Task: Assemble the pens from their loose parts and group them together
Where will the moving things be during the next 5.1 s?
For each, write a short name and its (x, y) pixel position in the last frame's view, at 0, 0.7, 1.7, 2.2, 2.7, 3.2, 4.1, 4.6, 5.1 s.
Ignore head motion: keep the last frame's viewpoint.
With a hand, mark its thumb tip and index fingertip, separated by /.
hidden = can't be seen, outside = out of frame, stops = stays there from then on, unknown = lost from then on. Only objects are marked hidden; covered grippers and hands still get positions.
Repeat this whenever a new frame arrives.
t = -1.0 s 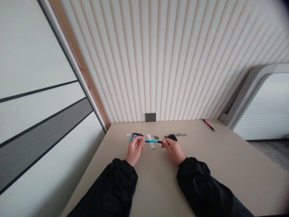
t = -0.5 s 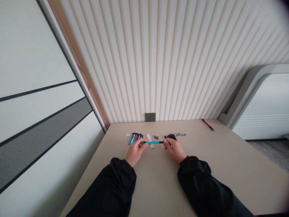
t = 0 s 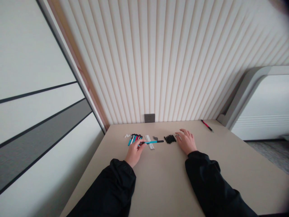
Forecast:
small silver pen tip: hidden (166, 138) (166, 143) stops
left hand: (146, 145)/(147, 143) (145, 143)/(145, 141) (146, 144)/(147, 142) (146, 145)/(147, 143) (146, 145)/(147, 142) (147, 146)/(148, 143) (142, 142)/(149, 144) (141, 143)/(148, 145) (142, 140)/(147, 141)
right hand: (178, 135)/(176, 133) (169, 139)/(168, 139) (167, 141)/(165, 146) (167, 141)/(165, 149) (167, 141)/(166, 148) (167, 141)/(168, 148) (166, 144)/(164, 142) stops

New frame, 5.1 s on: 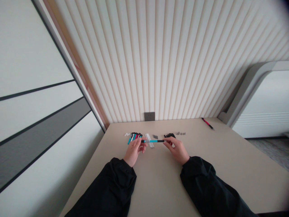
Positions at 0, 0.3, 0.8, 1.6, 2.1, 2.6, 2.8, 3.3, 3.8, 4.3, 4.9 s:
blue pen with black grip: (154, 141) (153, 141) (153, 142) (154, 142) (153, 141) (184, 121) (203, 123) (205, 122) stops
left hand: (141, 139)/(147, 139) (144, 140)/(145, 139) (144, 141)/(146, 140) (143, 139)/(144, 140) (142, 139)/(143, 138) (144, 140)/(145, 139) (145, 141)/(146, 138) (146, 142)/(147, 140) (147, 142)/(148, 142) stops
right hand: (165, 142)/(163, 141) (165, 142)/(162, 141) (165, 143)/(165, 147) (166, 143)/(167, 150) (163, 146)/(162, 147) (190, 129)/(190, 130) (209, 128)/(209, 132) (207, 126)/(210, 130) (208, 126)/(213, 127) (209, 127)/(209, 125) (211, 128)/(209, 127)

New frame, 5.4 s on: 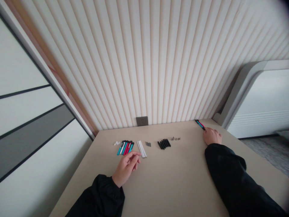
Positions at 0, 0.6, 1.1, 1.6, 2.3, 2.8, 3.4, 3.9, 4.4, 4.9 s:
black pen grip section: (159, 145) (159, 145) (159, 145) (161, 148) (163, 147) (141, 152) (139, 155) (139, 153) (142, 156) (144, 157)
small metal spring: hidden hidden hidden hidden hidden hidden hidden (151, 147) (147, 151) (147, 154)
left hand: (138, 156)/(141, 155) (138, 158)/(142, 158) (136, 158)/(140, 158) (132, 154)/(133, 152) (138, 159)/(140, 161) (141, 155)/(143, 152) (140, 154)/(142, 152) (143, 157)/(144, 153) (145, 159)/(146, 156) (146, 160)/(147, 157)
right hand: (205, 131)/(203, 129) (181, 136)/(177, 131) (161, 150)/(159, 146) (161, 150)/(160, 147) (162, 148)/(163, 148) (145, 154)/(145, 155) (152, 149)/(149, 149) (154, 148)/(150, 146) (151, 153)/(146, 148) (150, 156)/(145, 150)

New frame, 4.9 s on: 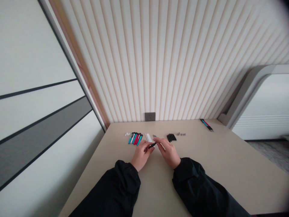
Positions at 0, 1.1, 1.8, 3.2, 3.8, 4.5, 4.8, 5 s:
black pen grip section: (153, 145) (149, 140) (152, 142) (155, 148) (155, 147) (155, 147) (158, 146) (160, 146)
white ink refill: hidden (153, 142) (155, 144) (155, 137) (157, 141) (158, 139) (162, 136) (161, 136)
left hand: (154, 148)/(155, 146) (149, 142)/(149, 137) (152, 145)/(152, 142) (156, 150)/(156, 148) (156, 150)/(155, 149) (156, 149)/(156, 147) (146, 142)/(149, 140) (139, 139)/(141, 137)
right hand: (159, 144)/(154, 139) (158, 147)/(157, 150) (160, 146)/(159, 148) (156, 145)/(155, 143) (158, 142)/(157, 145) (157, 144)/(156, 146) (160, 140)/(159, 142) (161, 139)/(159, 141)

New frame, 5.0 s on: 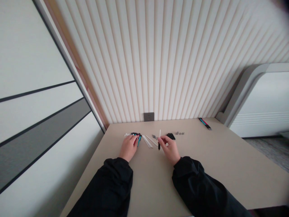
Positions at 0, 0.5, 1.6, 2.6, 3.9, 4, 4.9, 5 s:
black pen grip section: (159, 146) (163, 145) hidden (167, 152) hidden hidden hidden hidden
blue pen barrel with black top: (139, 141) (139, 141) (139, 141) (146, 145) (155, 136) (155, 137) (150, 141) (145, 143)
small white plastic pen insert: hidden hidden (125, 135) (125, 136) (149, 142) (149, 142) hidden hidden
left hand: (138, 140)/(141, 138) (136, 143)/(142, 139) (124, 137)/(125, 135) (124, 138)/(125, 139) (149, 145)/(151, 143) (149, 145)/(150, 143) (149, 147)/(151, 143) (146, 145)/(148, 142)
right hand: (160, 139)/(158, 141) (162, 144)/(163, 147) (159, 145)/(160, 144) (150, 149)/(148, 148) (154, 139)/(153, 143) (153, 139)/(152, 143) (151, 143)/(149, 147) (150, 142)/(148, 150)

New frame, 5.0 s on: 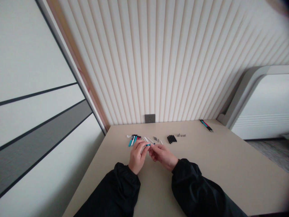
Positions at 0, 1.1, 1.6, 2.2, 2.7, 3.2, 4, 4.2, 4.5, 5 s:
black pen grip section: hidden hidden (166, 151) (165, 151) (163, 152) (163, 150) (159, 147) stops
white ink refill: (161, 142) (161, 142) (155, 146) (155, 147) (158, 151) hidden hidden hidden hidden hidden
blue pen barrel with black top: (149, 145) (148, 145) (148, 145) (148, 146) (153, 151) stops
left hand: (147, 147)/(150, 144) (150, 147)/(151, 146) (150, 147)/(151, 144) (150, 148)/(152, 145) (154, 153)/(156, 150) (154, 153)/(157, 149) (153, 151)/(156, 147) stops
right hand: (152, 144)/(150, 152) (166, 147)/(165, 149) (161, 151)/(160, 152) (161, 151)/(160, 152) (158, 153)/(157, 153) (158, 152)/(158, 150) (160, 147)/(161, 145) (160, 146)/(161, 146) (160, 146)/(159, 148) (160, 146)/(160, 155)

